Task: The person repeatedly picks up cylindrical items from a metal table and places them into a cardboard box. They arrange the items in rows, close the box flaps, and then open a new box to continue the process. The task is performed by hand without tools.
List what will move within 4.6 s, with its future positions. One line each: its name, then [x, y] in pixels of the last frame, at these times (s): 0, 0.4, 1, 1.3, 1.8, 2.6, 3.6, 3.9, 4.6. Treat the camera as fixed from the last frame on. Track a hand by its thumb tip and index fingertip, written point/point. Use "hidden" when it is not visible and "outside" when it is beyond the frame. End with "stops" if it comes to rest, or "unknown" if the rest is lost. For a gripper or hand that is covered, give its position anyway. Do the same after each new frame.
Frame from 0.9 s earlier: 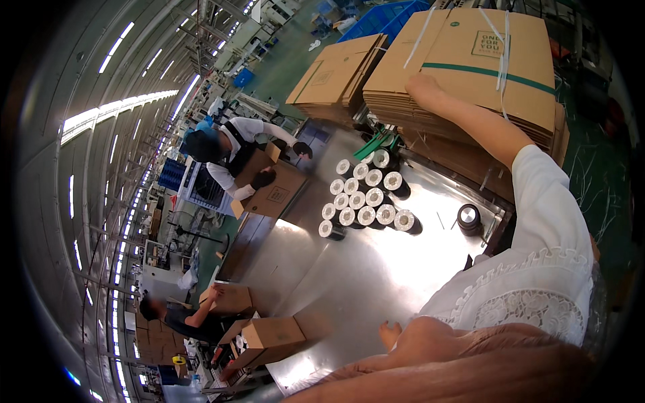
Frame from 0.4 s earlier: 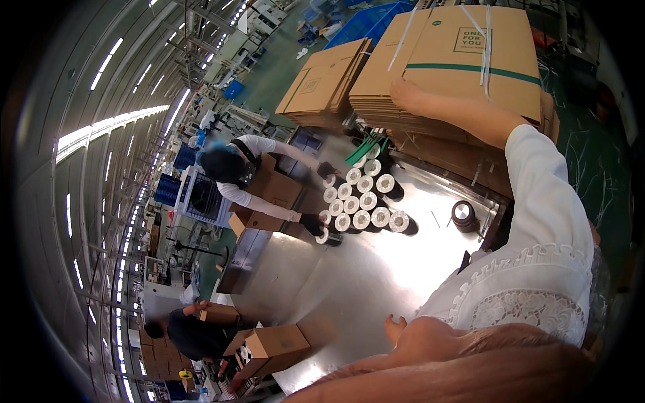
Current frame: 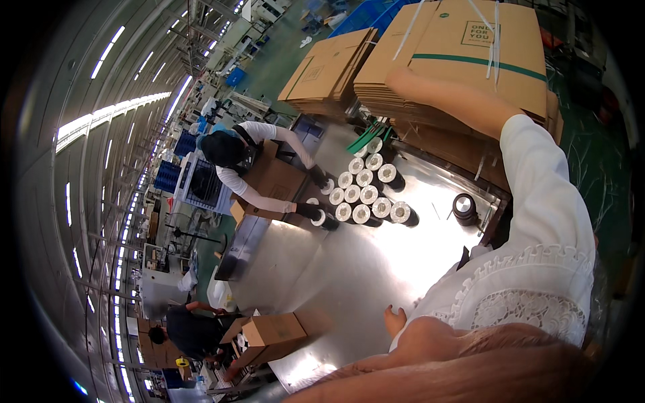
brown cardboard box with green stripe: [463, 49] [463, 49] [463, 49] [463, 49] [463, 49] [457, 50] [433, 146] [357, 210] [357, 328]
right hand: [402, 88]/[398, 85] [405, 92]/[404, 89] [397, 85]/[396, 79] [392, 85]/[393, 82] [394, 95]/[395, 95] [393, 89]/[392, 88] [438, 231]/[419, 225] [432, 190]/[420, 181] [403, 255]/[381, 258]

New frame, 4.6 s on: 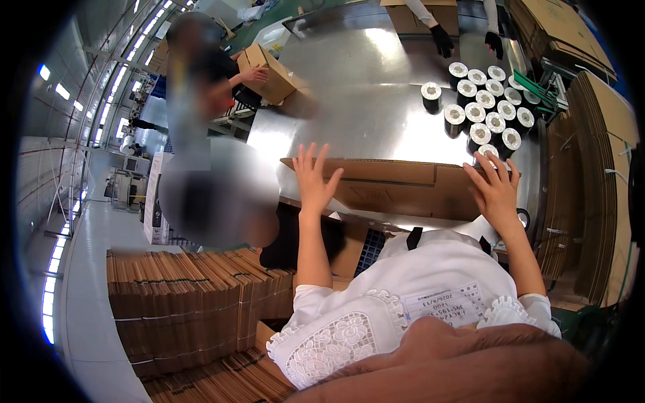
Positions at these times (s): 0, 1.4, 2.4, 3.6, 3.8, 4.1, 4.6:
brown cardboard box with green stripe: [391, 186] [430, 174] [415, 175] [456, 167] [452, 172] [438, 177] [450, 188]
left hand: [337, 167]/[327, 146] [418, 179]/[398, 182] [401, 156]/[394, 132] [388, 166]/[396, 172] [386, 156]/[386, 164] [384, 164]/[376, 166] [370, 173]/[364, 174]
right hand: [478, 187]/[470, 166] [485, 148]/[488, 137] [483, 158]/[471, 147] [383, 159]/[384, 157] [381, 170]/[378, 176] [491, 166]/[501, 133] [531, 198]/[531, 193]

